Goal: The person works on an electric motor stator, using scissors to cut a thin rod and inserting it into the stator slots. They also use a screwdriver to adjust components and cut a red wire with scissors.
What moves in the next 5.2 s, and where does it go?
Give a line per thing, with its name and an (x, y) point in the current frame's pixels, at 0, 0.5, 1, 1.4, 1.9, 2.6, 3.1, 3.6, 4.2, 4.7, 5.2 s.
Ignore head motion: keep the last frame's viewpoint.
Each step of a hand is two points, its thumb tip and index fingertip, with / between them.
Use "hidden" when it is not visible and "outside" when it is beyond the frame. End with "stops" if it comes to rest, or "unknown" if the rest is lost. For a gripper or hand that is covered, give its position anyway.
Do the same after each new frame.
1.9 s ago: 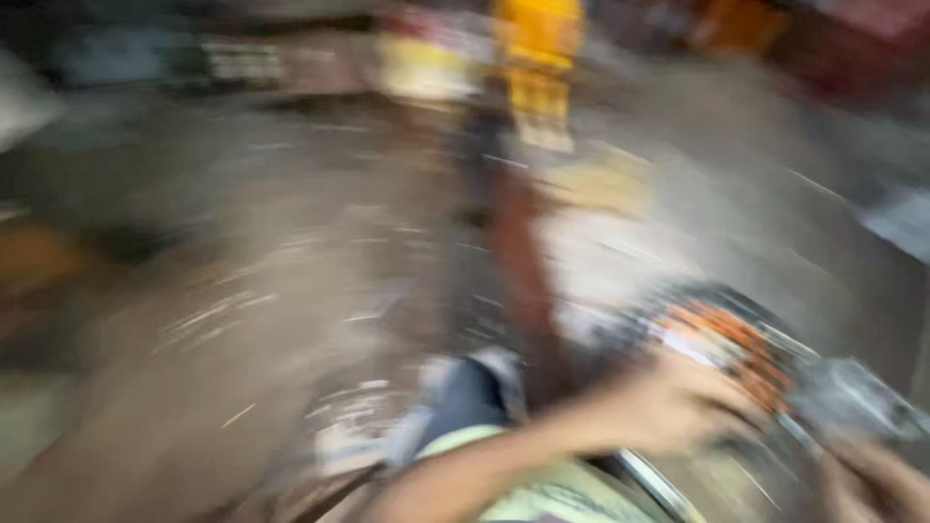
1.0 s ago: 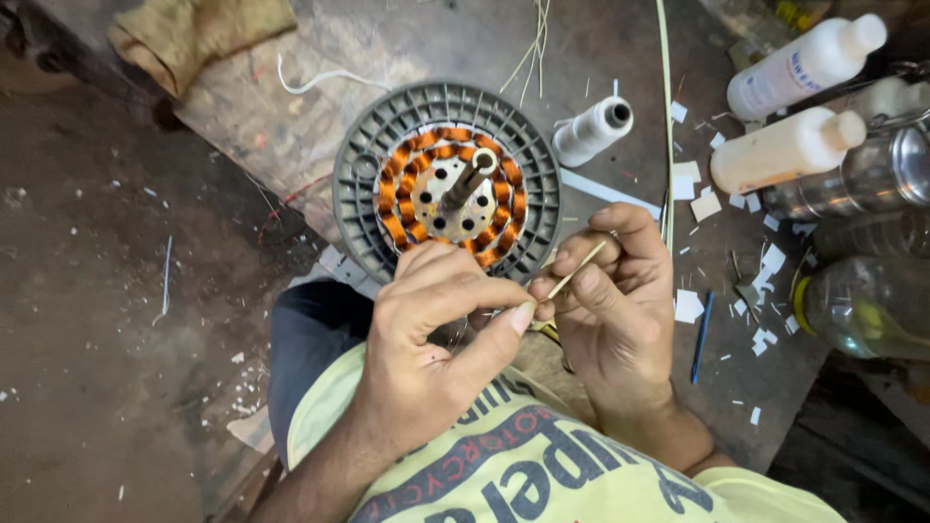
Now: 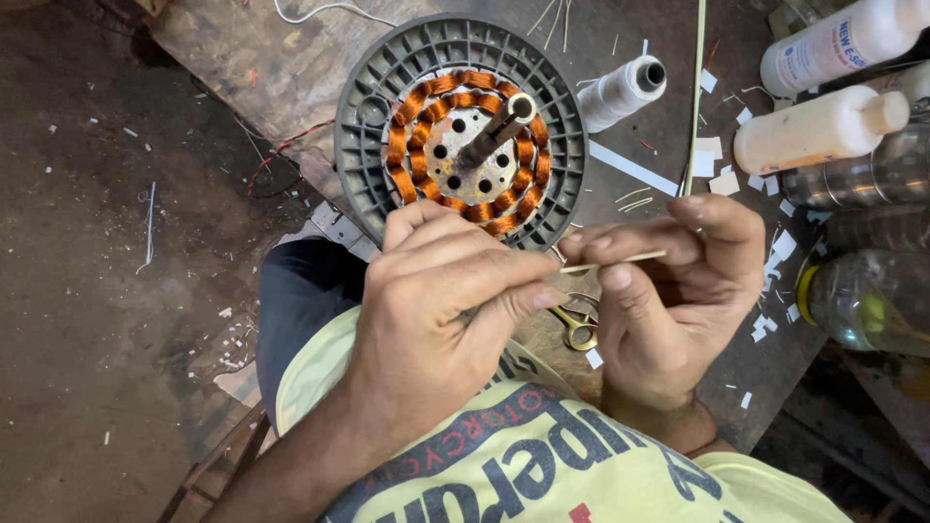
short cream insulation sleeve: (613, 261) (597, 237) (542, 216) hidden hidden hidden hidden hidden hidden hidden hidden
short cream insulation sleeve: hidden hidden hidden hidden hidden hidden hidden hidden (731, 276) (684, 320) (688, 335)
left hand: (556, 291)/(546, 268) (520, 250)/(515, 241) (506, 228)/(502, 215) (473, 245)/(483, 218) (471, 248)/(473, 225) (330, 271)/(330, 184) (487, 254)/(478, 204) (481, 257)/(501, 238) (564, 311)/(559, 303) (608, 373)/(612, 358) (604, 373)/(605, 371)
right hand: (612, 266)/(672, 212) (595, 239)/(649, 188) (540, 214)/(626, 126) (557, 217)/(590, 136) (571, 265)/(583, 201) (599, 210)/(600, 194) (687, 202)/(708, 169) (711, 214)/(707, 202) (729, 311)/(749, 250) (682, 335)/(741, 267) (684, 351)/(758, 281)

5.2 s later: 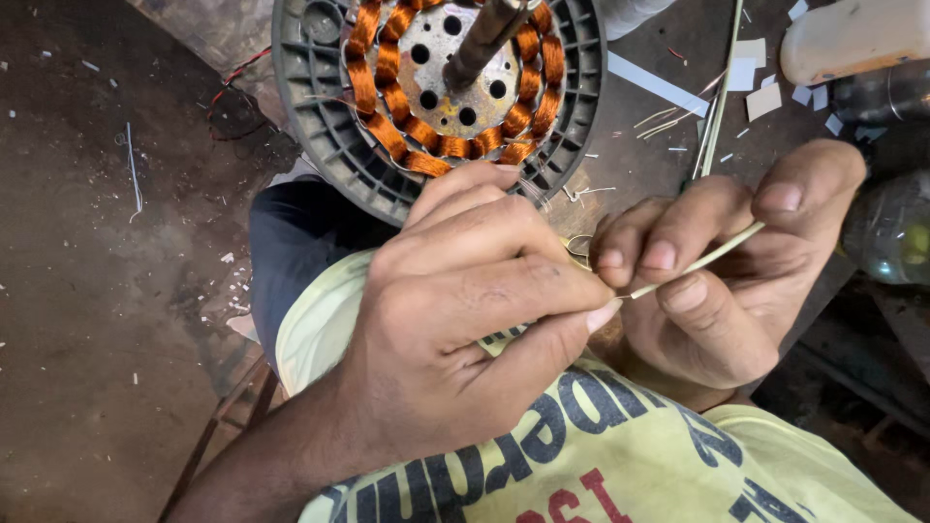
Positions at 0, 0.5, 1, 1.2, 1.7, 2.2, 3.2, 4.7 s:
short cream insulation sleeve: (697, 261) (699, 259) (702, 265) (707, 274) (674, 211) (680, 190) (669, 210) hidden
left hand: (599, 308)/(601, 306) (593, 304)/(601, 302) (596, 307)/(598, 312) (604, 295)/(603, 293) (543, 225)/(552, 210) (535, 218)/(547, 209) (571, 248)/(563, 217) (488, 191)/(476, 166)
right hand: (691, 280)/(784, 198) (690, 277)/(788, 193) (687, 280)/(797, 209) (671, 268)/(806, 210) (650, 207)/(758, 159) (658, 193)/(760, 139) (652, 207)/(762, 146) (499, 336)/(523, 330)

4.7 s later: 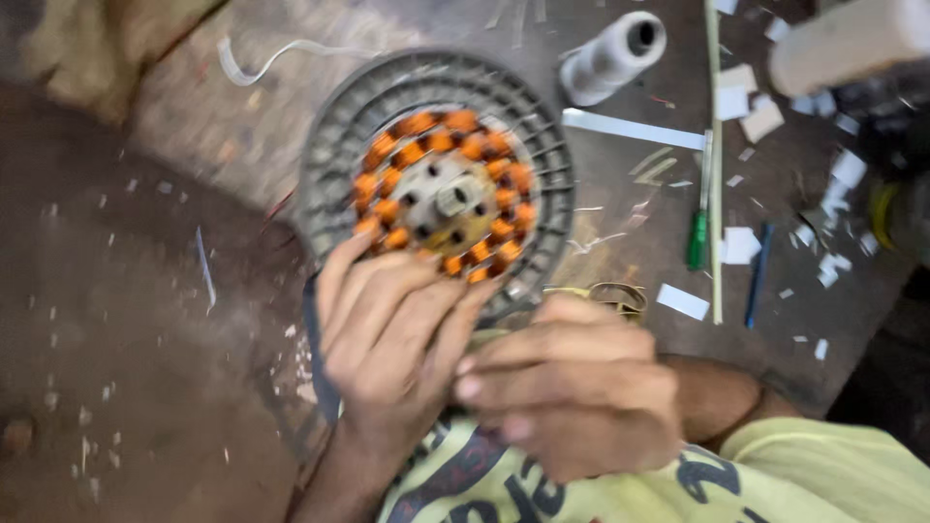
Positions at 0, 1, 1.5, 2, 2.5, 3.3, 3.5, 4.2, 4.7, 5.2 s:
short cream insulation sleeve: hidden hidden (667, 158) hidden hidden (706, 323) (661, 305) (671, 319) (679, 321) (685, 324)
left hand: (481, 296)/(466, 285) (436, 305)/(420, 250) (491, 315)/(491, 291) (510, 315)/(516, 292) (526, 337)/(532, 312) (598, 356)/(603, 342) (602, 370)/(610, 352) stops
right hand: (492, 426)/(504, 424) (657, 179)/(658, 161) (675, 167)/(679, 151) (647, 202)/(659, 166) (517, 296)/(515, 271) (730, 324)/(709, 311) (679, 319)/(684, 265) (684, 322)/(699, 277) (691, 328)/(713, 280) (694, 331)/(725, 283)

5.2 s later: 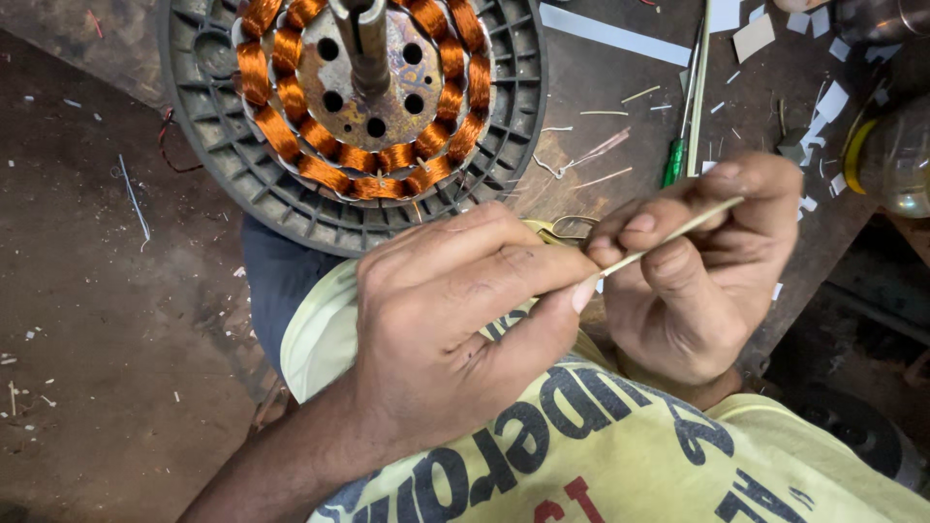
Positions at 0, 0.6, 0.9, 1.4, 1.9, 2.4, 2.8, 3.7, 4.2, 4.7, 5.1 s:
short cream insulation sleeve: (671, 237) (674, 206) (634, 183) (570, 168) hidden hidden hidden hidden hidden hidden hidden
short cream insulation sleeve: (604, 112) (604, 112) (604, 112) (604, 112) (604, 112) (604, 112) (604, 112) (612, 118) (588, 254) (604, 266) (588, 290)
left hand: (581, 283)/(585, 264) (525, 214)/(527, 191) (498, 204)/(503, 170) (489, 192)/(494, 162) (488, 185)/(461, 178) (327, 278)/(32, 343) (343, 255)/(334, 231) (502, 311)/(506, 294) (513, 335)/(513, 316) (515, 336)/(515, 317) (527, 318)/(508, 296)
right hand: (682, 243)/(722, 188) (651, 209)/(728, 157) (610, 183)/(685, 129) (591, 166)/(674, 89) (540, 276)/(560, 281) (570, 218)/(600, 155) (415, 255)/(393, 236) (611, 136)/(617, 119) (598, 266)/(597, 250) (607, 278)/(608, 260) (578, 295)/(578, 273)

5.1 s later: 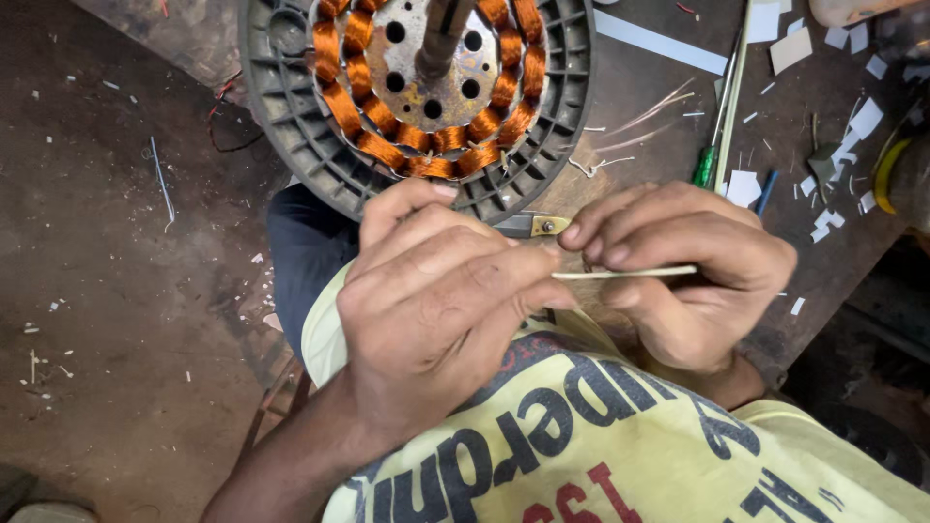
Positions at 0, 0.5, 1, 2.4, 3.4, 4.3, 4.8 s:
short cream insulation sleeve: (625, 273) (599, 225) (684, 260) (588, 211) (434, 212) (464, 181) (464, 181)
left hand: (568, 292)/(555, 268) (516, 222)/(522, 205) (560, 264)/(579, 269) (517, 227)/(516, 187) (466, 209)/(435, 191) (424, 228)/(358, 207) (348, 253)/(392, 213)
right hand: (618, 275)/(617, 257) (586, 221)/(591, 204) (662, 270)/(652, 247) (572, 205)/(572, 196) (452, 320)/(462, 279) (499, 235)/(541, 153) (543, 340)/(518, 298)

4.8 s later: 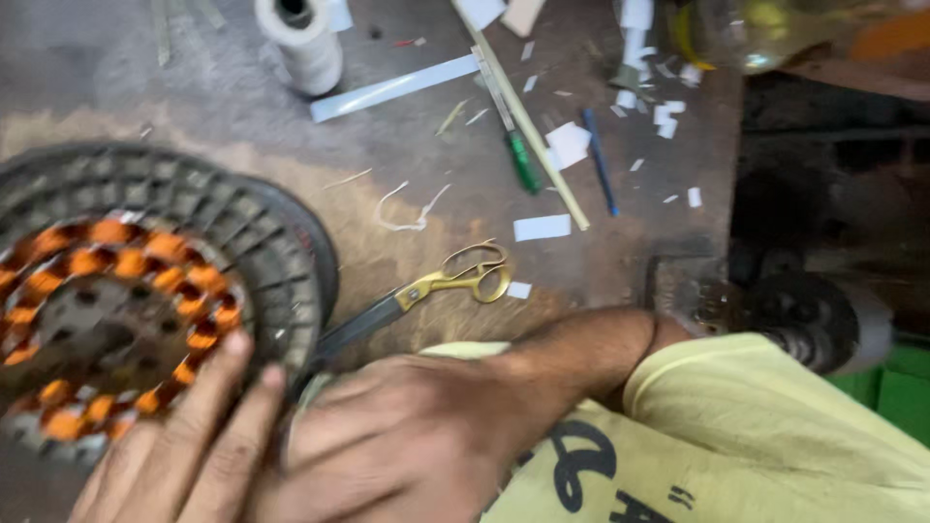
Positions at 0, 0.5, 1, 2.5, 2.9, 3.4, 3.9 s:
brass-handled scissors: (414, 293) (414, 293) (414, 293) (414, 293) (458, 277) (418, 291) (528, 239)
small white insulation paper piece: hidden hidden hidden hidden hidden (416, 192) (388, 164)
left hand: (223, 458)/(238, 398) (296, 414)/(269, 362) (340, 411)/(290, 361) (393, 441)/(306, 448) (440, 310)/(443, 292) (415, 207)/(415, 190) (382, 170)/(375, 159)
right hand: (342, 514)/(296, 491) (584, 134)/(597, 117) (563, 161)/(577, 136) (576, 175)/(569, 172) (487, 293)/(468, 261) (498, 292)/(474, 274) (579, 278)/(540, 295)

